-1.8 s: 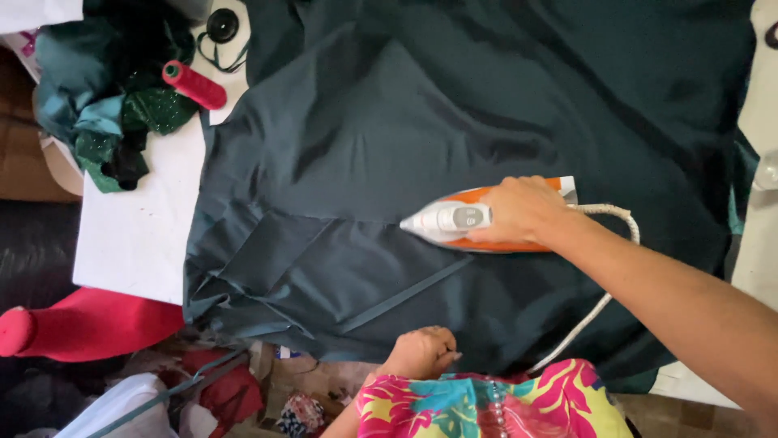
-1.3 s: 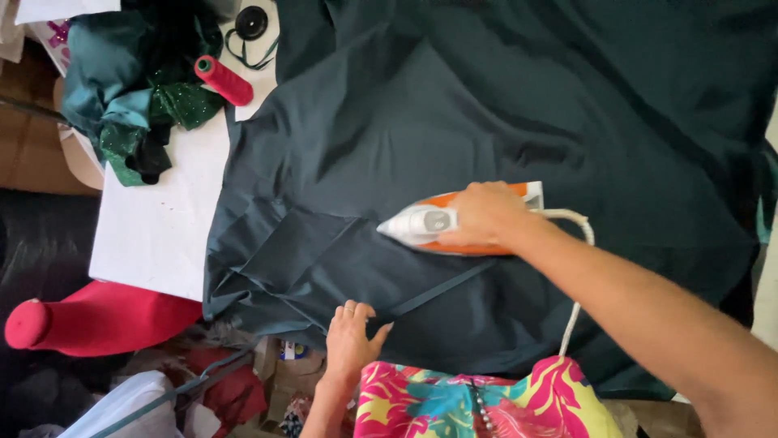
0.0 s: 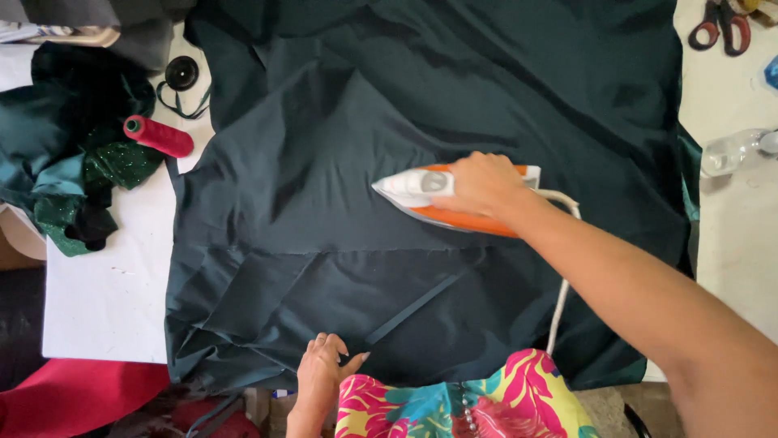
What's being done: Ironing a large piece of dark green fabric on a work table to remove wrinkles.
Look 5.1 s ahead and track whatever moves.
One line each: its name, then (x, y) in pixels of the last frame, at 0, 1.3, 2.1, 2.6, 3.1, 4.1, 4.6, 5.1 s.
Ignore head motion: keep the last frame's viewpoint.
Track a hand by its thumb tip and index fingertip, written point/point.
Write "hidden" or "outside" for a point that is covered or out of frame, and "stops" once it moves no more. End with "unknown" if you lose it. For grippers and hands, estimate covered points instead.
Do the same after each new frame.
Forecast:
orange and white iron: (459, 196) (447, 228) hidden hidden hidden hidden hidden hidden
large dark green fabric: (432, 195) (432, 195) (432, 195) (432, 195) (432, 195) (427, 177) (428, 162) (429, 146)
left hand: (367, 354)/(344, 355) (361, 357)/(336, 357) (371, 354)/(352, 346) (376, 364)/(363, 350) (238, 373)/(226, 376) (262, 111)/(268, 114) unknown
right hand: (431, 201)/(461, 188) (426, 244)/(450, 237) unknown

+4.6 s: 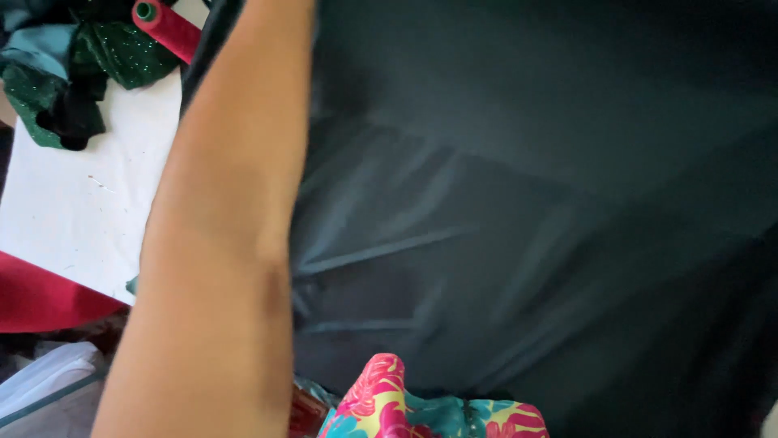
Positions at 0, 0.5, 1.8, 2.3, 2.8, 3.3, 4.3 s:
large dark green fabric: (492, 182) (496, 167) stops

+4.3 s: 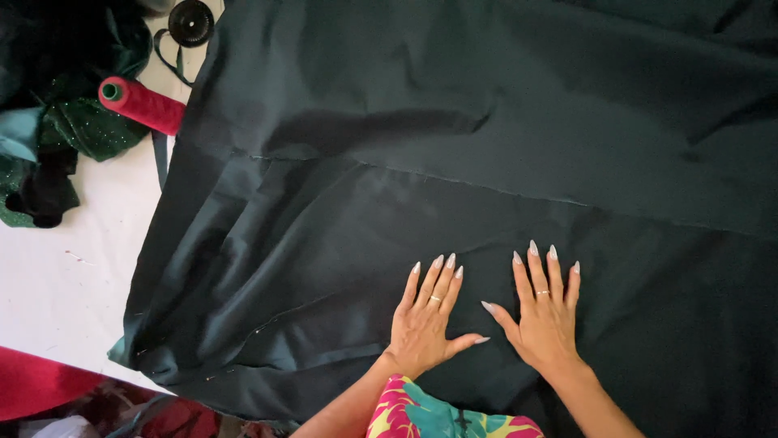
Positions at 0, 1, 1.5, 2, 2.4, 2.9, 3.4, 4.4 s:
left hand: (488, 339)/(462, 267) (486, 357)/(472, 297) (487, 320)/(468, 261) (489, 324)/(470, 261) (490, 324)/(470, 261) (490, 325)/(469, 262) (484, 334)/(469, 270) (287, 346)/(269, 328)
right hand: (489, 304)/(515, 255) (477, 279)/(499, 234) (517, 269)/(555, 232) (515, 261)/(543, 224) (517, 260)/(545, 224) (533, 255)/(549, 225) (511, 271)/(526, 238) (413, 334)/(420, 287)

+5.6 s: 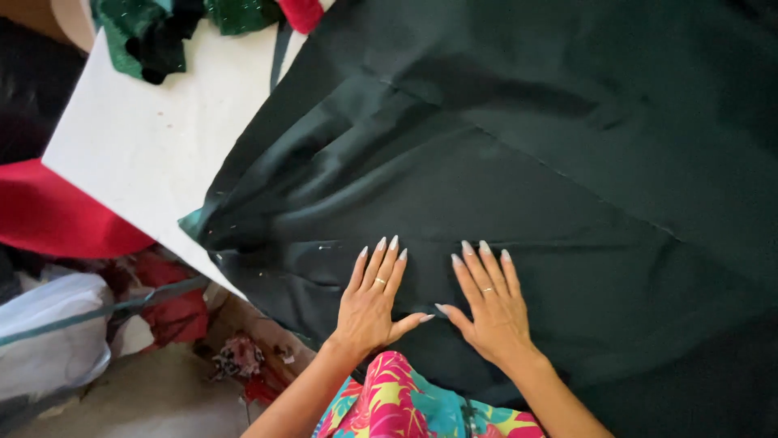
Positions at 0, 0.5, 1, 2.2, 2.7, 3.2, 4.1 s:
orange and white iron: outside outside outside outside outside outside (624, 293)
left hand: (433, 315)/(407, 251) (490, 301)/(477, 246) (495, 306)/(481, 246) (532, 278)/(534, 248) (568, 247)/(567, 244) (574, 240)/(571, 241) (490, 311)/(471, 248)
right hand: (441, 303)/(454, 258) (504, 287)/(531, 244) (535, 277)/(568, 235) unknown

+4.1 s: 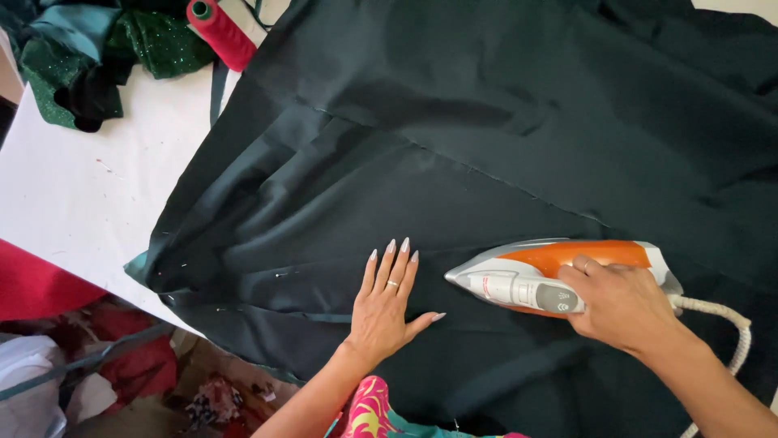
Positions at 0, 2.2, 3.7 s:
large dark green fabric: (486, 189) (486, 189) (462, 195)
left hand: (443, 311)/(418, 253) (542, 322)/(538, 261) (477, 230)/(472, 232)
right hand: (569, 304)/(574, 284) (632, 318)/(643, 314) (543, 233)/(547, 231)

